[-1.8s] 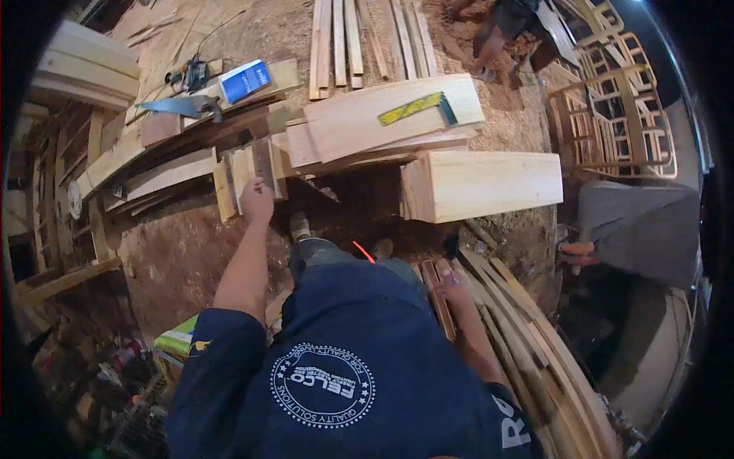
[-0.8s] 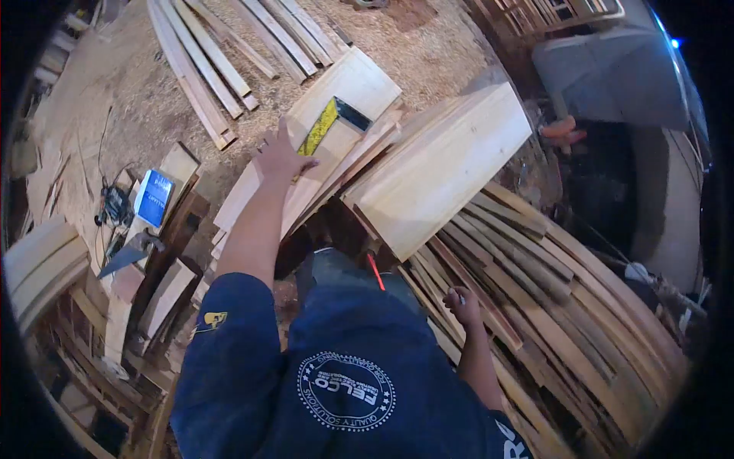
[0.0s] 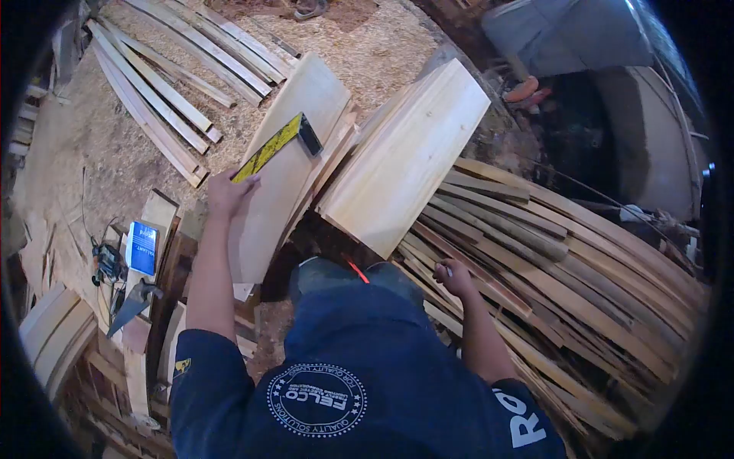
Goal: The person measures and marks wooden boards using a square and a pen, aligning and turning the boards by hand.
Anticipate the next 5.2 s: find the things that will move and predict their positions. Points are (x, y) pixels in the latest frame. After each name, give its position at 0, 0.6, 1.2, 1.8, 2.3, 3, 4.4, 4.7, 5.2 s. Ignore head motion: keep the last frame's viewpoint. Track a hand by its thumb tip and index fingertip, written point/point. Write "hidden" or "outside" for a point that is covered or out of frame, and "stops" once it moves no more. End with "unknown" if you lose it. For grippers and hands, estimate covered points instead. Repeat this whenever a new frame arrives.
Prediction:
yellow try square with black handle: (279, 140) (408, 150) (465, 128) (444, 166) (443, 154) (439, 159) stops
wide pale wooden board: (284, 161) (390, 154) (451, 145) (444, 142) (443, 128) (431, 141) (422, 131) (407, 137) (409, 132)
white pen: (447, 271) (469, 169) (475, 142) (472, 162) (466, 163) (507, 141) (476, 86) (474, 82) (480, 82)
left hand: (258, 178)/(246, 174) (403, 208)/(377, 202) (484, 168)/(471, 165) (451, 188)/(438, 188) (465, 154)/(452, 141) (467, 158)/(459, 148) (463, 152)/(450, 143) (457, 148)/(446, 134) (464, 148)/(453, 138)
right hand: (437, 266)/(437, 267) (451, 184)/(465, 144) (478, 133)/(482, 124) (471, 173)/(473, 155) (471, 161)/(462, 148) (500, 141)/(498, 134) (472, 78)/(464, 74) (471, 77)/(467, 71) (475, 80)/(472, 77)

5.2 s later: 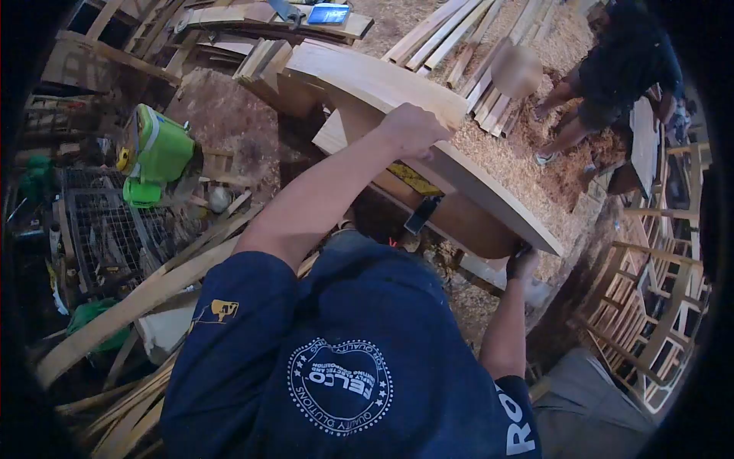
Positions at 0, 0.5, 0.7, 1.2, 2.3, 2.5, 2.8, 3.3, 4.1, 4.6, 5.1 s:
yellow try square with black handle: (417, 184) (417, 184) (417, 184) (417, 184) (417, 184) (417, 184) (417, 184) (417, 184) (417, 184) (424, 178) (451, 222)
wide pale wooden board: (442, 174) (442, 174) (446, 175) (469, 194) (470, 196) (469, 194) (470, 196) (470, 196) (481, 193) (465, 178) (464, 180)
white pen: (520, 254) (518, 254) (526, 261) (534, 290) (520, 262) (522, 263) (522, 263) (523, 263) (435, 249) (438, 238) (471, 281)
left hand: (430, 158)/(436, 141) (429, 156)/(442, 137) (430, 156)/(437, 134) (432, 155)/(437, 131) (431, 154)/(434, 130) (429, 153)/(432, 129) (430, 153)/(434, 129) (430, 154)/(433, 128) (425, 158)/(444, 135) (409, 143)/(429, 118) (418, 145)/(421, 123)
right hand: (519, 244)/(521, 241) (518, 243)/(521, 238) (524, 249)/(526, 244) (531, 272)/(530, 267) (516, 251)/(518, 249) (517, 251)/(519, 249) (518, 251)/(520, 249) (519, 251)/(521, 250) (423, 238)/(427, 247) (427, 225)/(421, 230) (446, 270)/(444, 274)

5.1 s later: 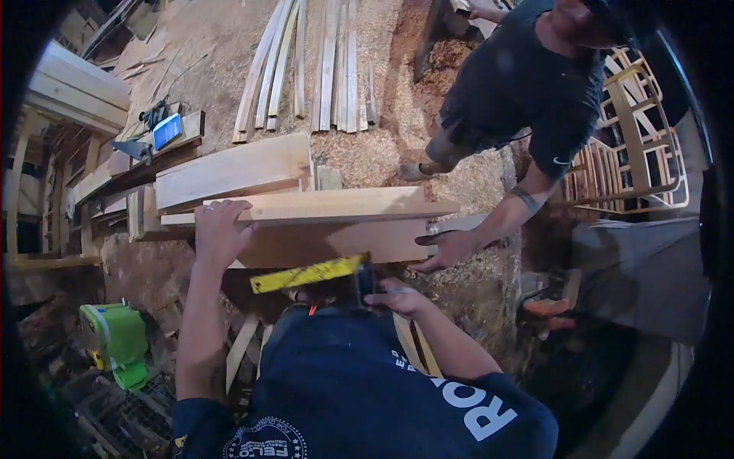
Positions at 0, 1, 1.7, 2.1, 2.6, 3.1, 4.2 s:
yellow try square with black handle: (321, 272) hidden (254, 156) stops
wide pale wooden board: (315, 223) (304, 226) (215, 228) (201, 226) stops
white pen: (396, 291) (454, 268) (233, 254) (213, 249) (211, 246) (216, 248) (211, 245)
left hand: (255, 228)/(246, 208) (193, 216)/(183, 210) (172, 220)/(171, 215) stops
right hand: (365, 300)/(368, 302) (439, 259)/(415, 264) (213, 253)/(217, 245) (198, 241)/(198, 228) stops

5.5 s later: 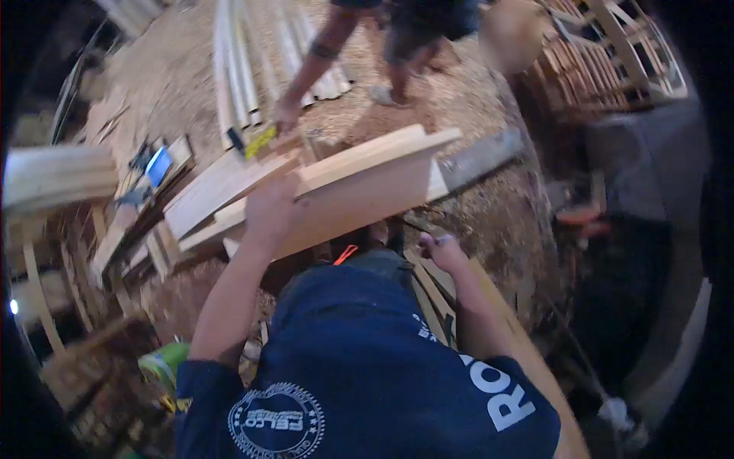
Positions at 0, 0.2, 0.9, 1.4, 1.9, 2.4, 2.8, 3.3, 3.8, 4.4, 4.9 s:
yellow try square with black handle: (255, 143) (255, 143) (255, 143) (255, 143) (255, 143) (255, 143) (263, 153) (234, 127) (344, 243) (455, 328) (414, 272)
wide pale wooden board: (327, 189) (310, 200) (214, 177) (227, 196) (224, 200) (241, 187) stops
white pen: (439, 240) (434, 245) (364, 271) (378, 297) (371, 293) (367, 317) (368, 318) (357, 306) (347, 301) (429, 365) (416, 324)
left hand: (306, 204)/(294, 183) (295, 205)/(281, 190) (196, 192)/(190, 182) (198, 209)/(196, 203) (196, 215)/(194, 207) (199, 200)/(202, 188) (245, 167)/(246, 152) (238, 152)/(227, 150) (318, 264)/(319, 241) (356, 232)/(372, 207) (325, 243)/(343, 223)
right hand: (421, 236)/(424, 245) (420, 236)/(422, 243) (344, 264)/(355, 270) (359, 288)/(366, 296) (353, 284)/(358, 293) (354, 303)/(357, 315) (360, 301)/(361, 309) (345, 292)/(349, 296) (339, 276)/(351, 271) (437, 345)/(439, 344) (411, 304)/(418, 300)

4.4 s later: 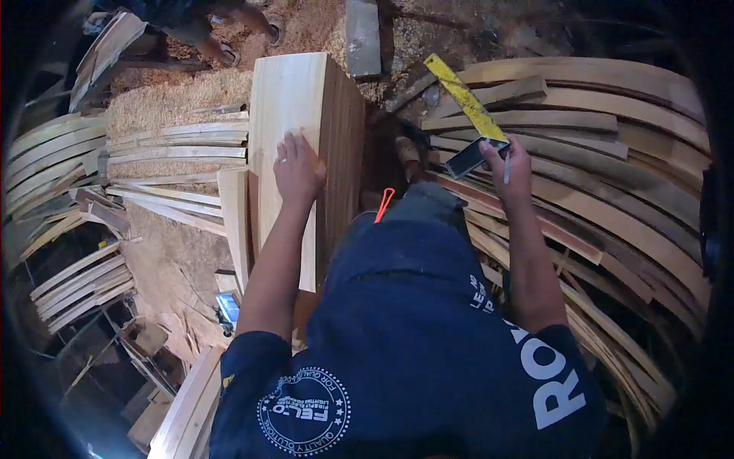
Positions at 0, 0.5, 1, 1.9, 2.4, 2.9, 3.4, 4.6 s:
yellow try square with black handle: (471, 108) (323, 134) (250, 66) (237, 64) (237, 62) (235, 62) (236, 65) (229, 68)
white pen: (507, 168) (431, 150) (342, 72) (342, 66) (342, 65) (341, 66) (340, 57) (323, 41)
left hand: (318, 162)/(298, 136) (314, 198)/(301, 171) (342, 121)/(304, 91) (336, 102)/(303, 71) stops
right hand: (482, 141)/(489, 140) (399, 142)/(406, 133) (325, 81)/(328, 81) (328, 78)/(329, 78) (328, 77)/(329, 78) (327, 77)/(327, 77) (324, 67)/(334, 69) (310, 54)/(306, 56)

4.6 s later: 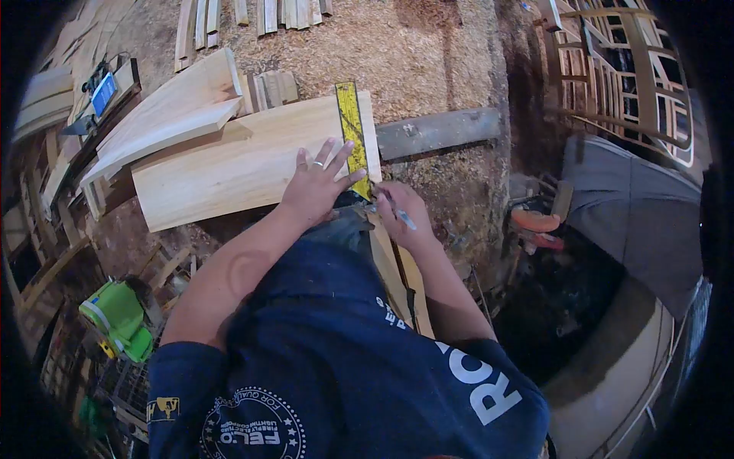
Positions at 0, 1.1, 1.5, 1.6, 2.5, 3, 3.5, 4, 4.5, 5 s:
yellow try square with black handle: (354, 147) (354, 148) (284, 178) (215, 199) (138, 243) (141, 219) (148, 210) (148, 206) (157, 206) (151, 208)
wide pale wooden board: (158, 134) (158, 134) (158, 134) (158, 134) (172, 124) (240, 114) (221, 103) (178, 118) (283, 120) (244, 136)
white pen: (398, 210) (405, 209) (387, 152) (337, 141) (223, 126) (319, 109) (321, 110) (261, 106) (388, 167) (310, 134)
left hand: (335, 211)/(364, 171) (334, 200)/(360, 173) (266, 230)/(274, 203) (204, 236)/(202, 214) (159, 271)/(162, 265) (164, 243)/(166, 241) (168, 231)/(170, 230) (169, 231)/(171, 230) (177, 232)/(179, 228) (168, 226)/(175, 228)
right hand: (382, 196)/(381, 186) (384, 194)/(380, 189) (349, 128)/(348, 123) (298, 114)/(304, 108) (210, 123)/(206, 114) (312, 105)/(301, 94) (309, 102)/(299, 92) (228, 85)/(241, 64) (361, 150)/(377, 158) (279, 121)/(293, 103)

